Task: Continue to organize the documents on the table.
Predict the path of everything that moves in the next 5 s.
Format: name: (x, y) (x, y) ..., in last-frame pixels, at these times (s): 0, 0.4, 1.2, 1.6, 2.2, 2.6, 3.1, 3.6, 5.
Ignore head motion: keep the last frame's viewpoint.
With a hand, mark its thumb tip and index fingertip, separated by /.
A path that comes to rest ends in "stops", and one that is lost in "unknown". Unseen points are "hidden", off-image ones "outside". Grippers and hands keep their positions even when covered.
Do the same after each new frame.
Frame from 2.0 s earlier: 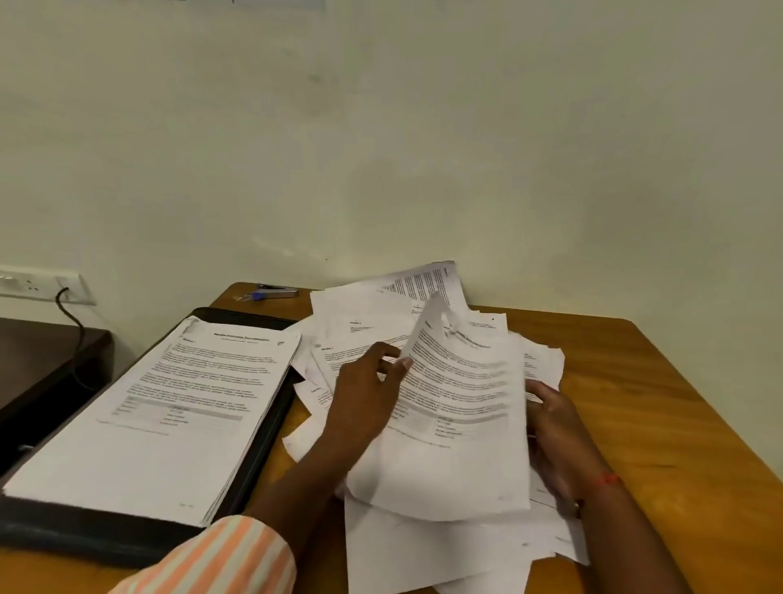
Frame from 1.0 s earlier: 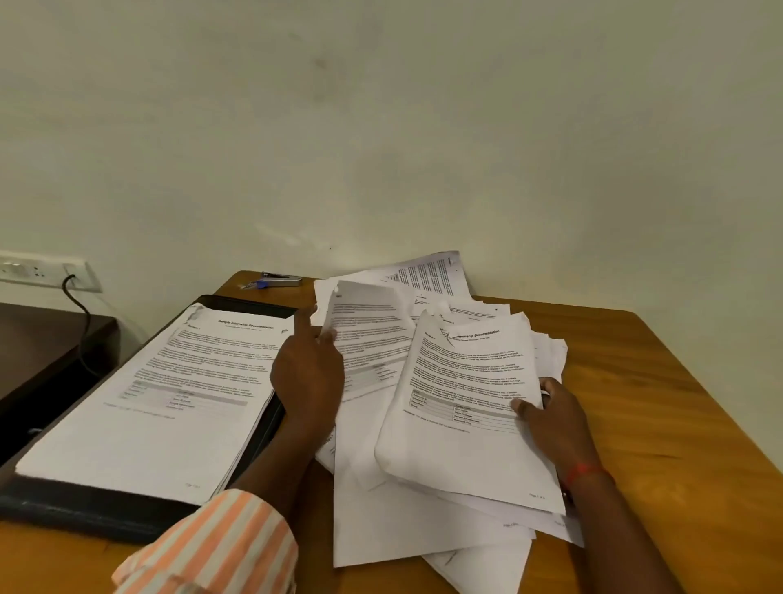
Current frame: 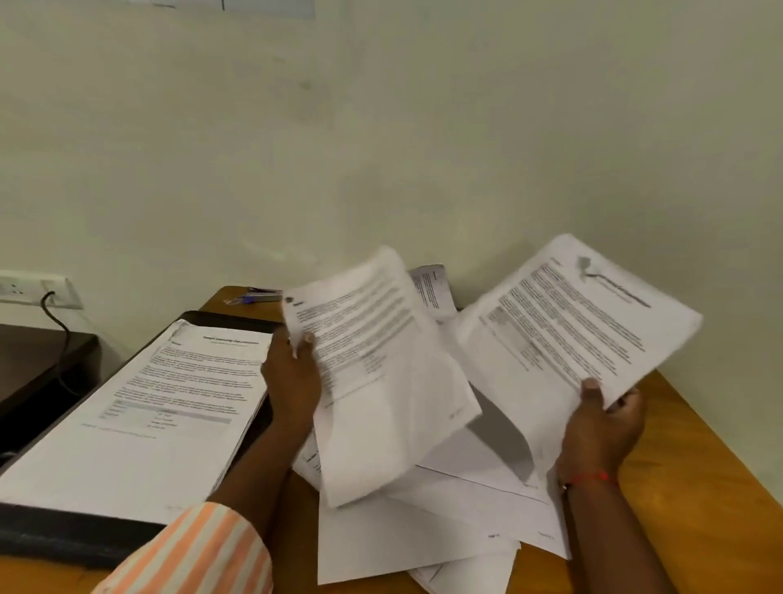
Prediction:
printed document stack with torn title page: (566, 337) (474, 382) (423, 410) (420, 404) (431, 392) (426, 394) (416, 407) (525, 343) (471, 357)
printed paper sheet: (373, 367) (365, 413) hidden hidden hidden hidden hidden hidden hidden
printed paper sheet: (379, 533) (379, 533) (379, 533) (379, 533) (379, 533) (379, 533) (379, 533) (368, 449) (317, 332)
left hand: (302, 335)/(300, 332) (339, 342)/(340, 345) (359, 346)/(360, 341) (358, 340)/(357, 335) (353, 341)/(340, 332) (352, 337)/(344, 329) (350, 338)/(344, 329) (327, 348)/(318, 348) (215, 352)/(218, 357)
right hand: (586, 381)/(604, 372) (523, 377)/(531, 359) (464, 397)/(477, 375) (464, 395)/(472, 377) (483, 399)/(484, 370) (478, 396)/(485, 370) (472, 395)/(476, 375) (552, 383)/(557, 369) (513, 381)/(519, 365)

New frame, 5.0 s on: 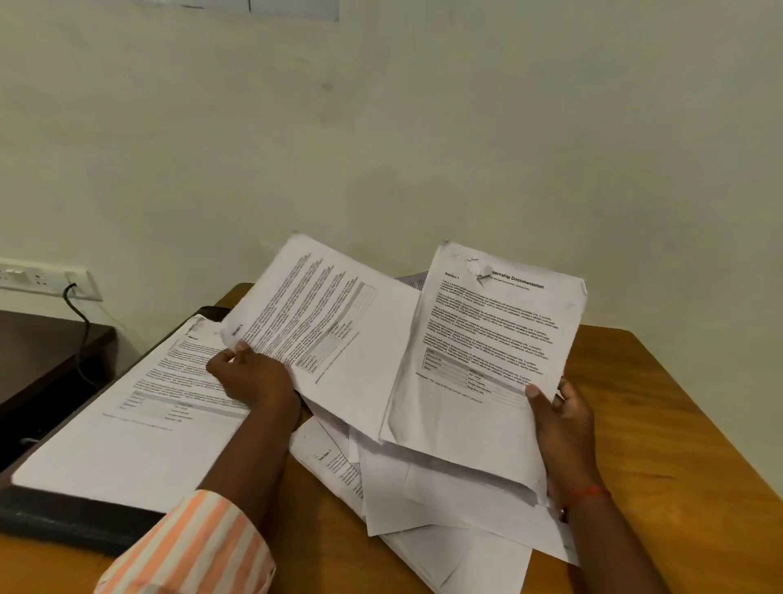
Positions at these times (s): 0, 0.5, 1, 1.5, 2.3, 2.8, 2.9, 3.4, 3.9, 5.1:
printed document stack with torn title page: (486, 361) (453, 402) (435, 420) (432, 411) (458, 389) (454, 396) (455, 398) (452, 403) (461, 395) (550, 341)
printed paper sheet: (336, 331) (359, 448) hidden hidden hidden hidden hidden hidden hidden hidden
left hand: (232, 347)/(235, 353) (347, 336)/(349, 343) (342, 329)/(351, 330) (378, 356)/(373, 336) (370, 341)/(367, 329) (370, 342)/(365, 330) (369, 342)/(365, 330) (369, 342)/(366, 332) (358, 343)/(368, 332) (339, 349)/(339, 348)
right hand: (529, 387)/(535, 371) (500, 405)/(497, 381) (480, 417)/(487, 381) (481, 400)/(486, 373) (498, 398)/(495, 377) (489, 414)/(488, 381) (489, 413)/(489, 381) (484, 424)/(485, 387) (512, 399)/(507, 373) (558, 388)/(570, 370)

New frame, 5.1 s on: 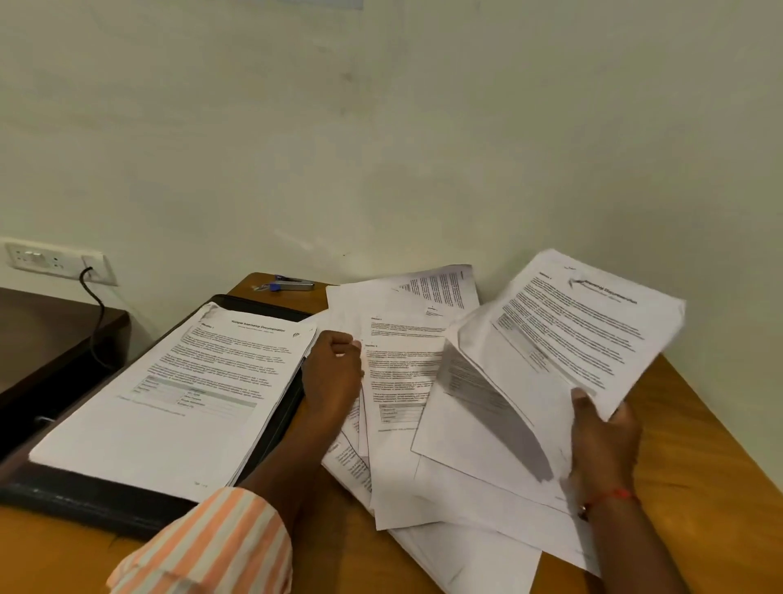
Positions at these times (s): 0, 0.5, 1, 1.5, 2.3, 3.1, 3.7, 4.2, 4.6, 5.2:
printed document stack with torn title page: (566, 343) (524, 355) (475, 372) (486, 360) (451, 390) (458, 387) (459, 387) (462, 386) (471, 378) (482, 369)
printed paper sheet: (404, 410) (399, 416) (358, 347) (335, 310) hidden hidden hidden hidden hidden hidden
left hand: (351, 342)/(351, 341) (380, 374)/(360, 357) (308, 317)/(303, 324) (266, 332)/(263, 333) (366, 331)/(370, 331) (366, 335)/(362, 316) (362, 330)/(357, 325) (353, 328)/(355, 329) (343, 325)/(343, 322) (349, 325)/(348, 326)
right hand: (572, 391)/(586, 373) (549, 395)/(558, 377) (517, 397)/(522, 369) (522, 391)/(527, 368) (503, 398)/(503, 375) (508, 398)/(508, 379) (512, 399)/(512, 378) (512, 399)/(513, 378) (518, 398)/(520, 379) (522, 398)/(527, 375)

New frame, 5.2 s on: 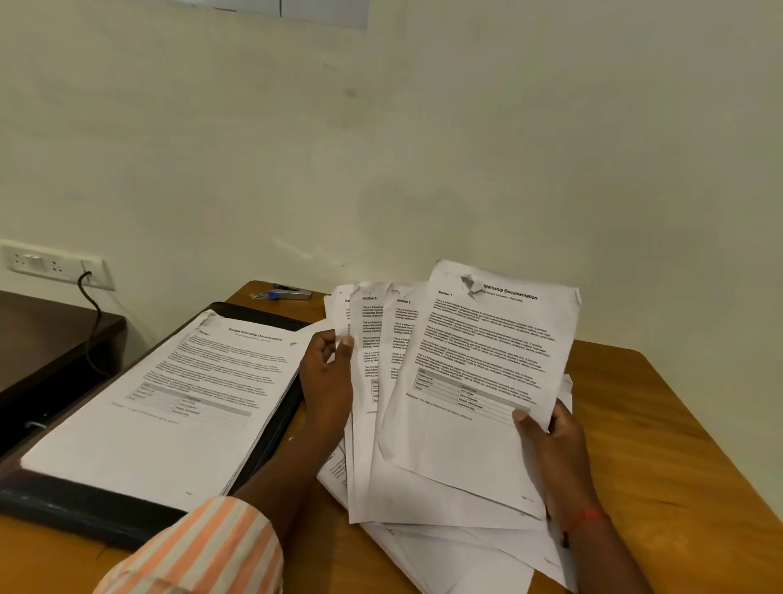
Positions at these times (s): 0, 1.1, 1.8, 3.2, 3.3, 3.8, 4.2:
printed document stack with torn title page: (477, 382) (448, 409) (470, 351) (485, 370) stops
printed paper sheet: hidden hidden hidden (395, 371) (396, 363) (372, 321) (359, 311)
left hand: (346, 335)/(344, 336) (384, 359)/(390, 341) (414, 304)/(402, 289) (389, 389)/(361, 365) (388, 388)/(362, 362) (329, 344)/(332, 345) (323, 340)/(325, 340)
right hand: (516, 412)/(521, 389) (490, 418)/(498, 391) (504, 373)/(519, 344) (508, 419)/(520, 393) stops

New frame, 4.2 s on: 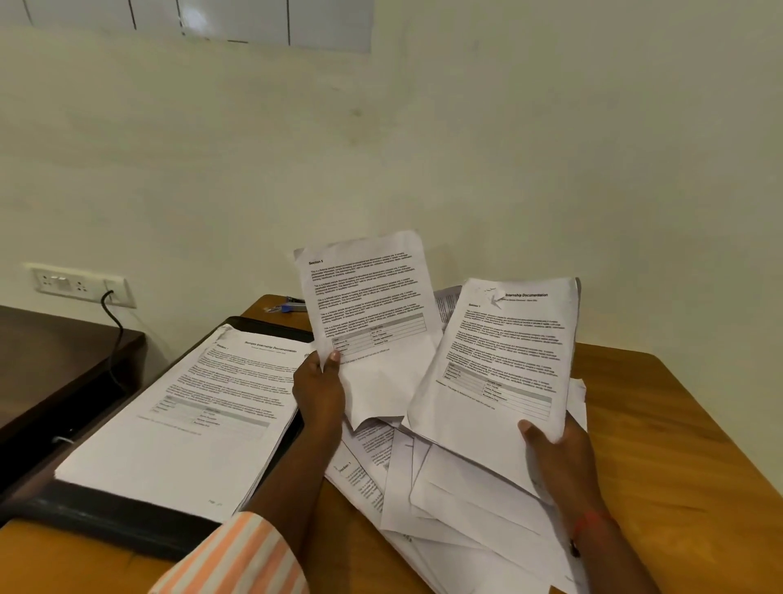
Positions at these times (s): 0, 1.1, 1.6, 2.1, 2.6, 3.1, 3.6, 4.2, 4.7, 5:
printed document stack with torn title page: (499, 374) (465, 389) (473, 334) (485, 351) (484, 356) (486, 347) (470, 346) (458, 371) (465, 440) (449, 458)
left hand: (336, 350)/(338, 351) (390, 356)/(408, 357) (400, 357)/(405, 343) (409, 365)/(409, 352) (410, 365)/(408, 352) (423, 371)/(417, 358) (431, 384)/(412, 359) (405, 349)/(411, 348) (420, 384)/(426, 381) (400, 371)/(406, 372)
right hand: (521, 423)/(534, 396) (510, 413)/(525, 394) (516, 404)/(540, 387) (524, 403)/(535, 382) (521, 410)/(531, 386) (499, 411)/(515, 388) (491, 416)/(504, 397) (486, 436)/(493, 405) (508, 415)/(510, 392) (486, 433)/(484, 403)

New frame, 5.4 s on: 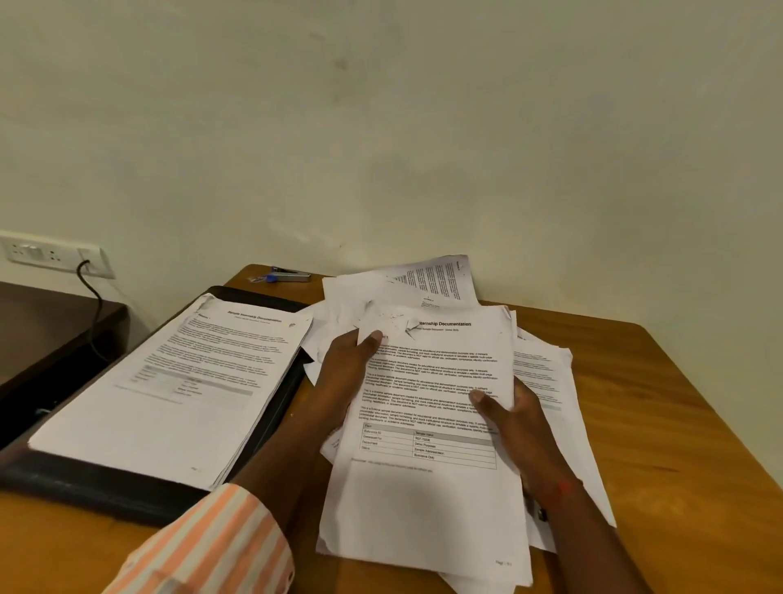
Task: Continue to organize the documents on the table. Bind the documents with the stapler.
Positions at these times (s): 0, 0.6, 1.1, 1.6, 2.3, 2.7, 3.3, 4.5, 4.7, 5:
printed document stack with torn title page: (431, 425) (420, 440) (365, 415) (353, 421) (354, 412) (361, 409) (362, 413) stops
small blue and silver stapler: (288, 276) (288, 276) (288, 276) (288, 275) (297, 257) (324, 285) (320, 301) stops
left hand: (376, 330)/(382, 333) (366, 340)/(377, 349) (328, 307)/(331, 325) (296, 324)/(302, 344) (300, 321)/(307, 338) (304, 318)/(307, 330) (307, 319)/(308, 330) stops
right hand: (471, 398)/(471, 371) (470, 391)/(471, 366) (416, 301)/(422, 294) (313, 287)/(312, 282) (311, 264)/(313, 255) (319, 290)/(332, 286) (317, 312)/(324, 291) (316, 312)/(325, 298) (316, 311)/(324, 299) (314, 305)/(325, 300)

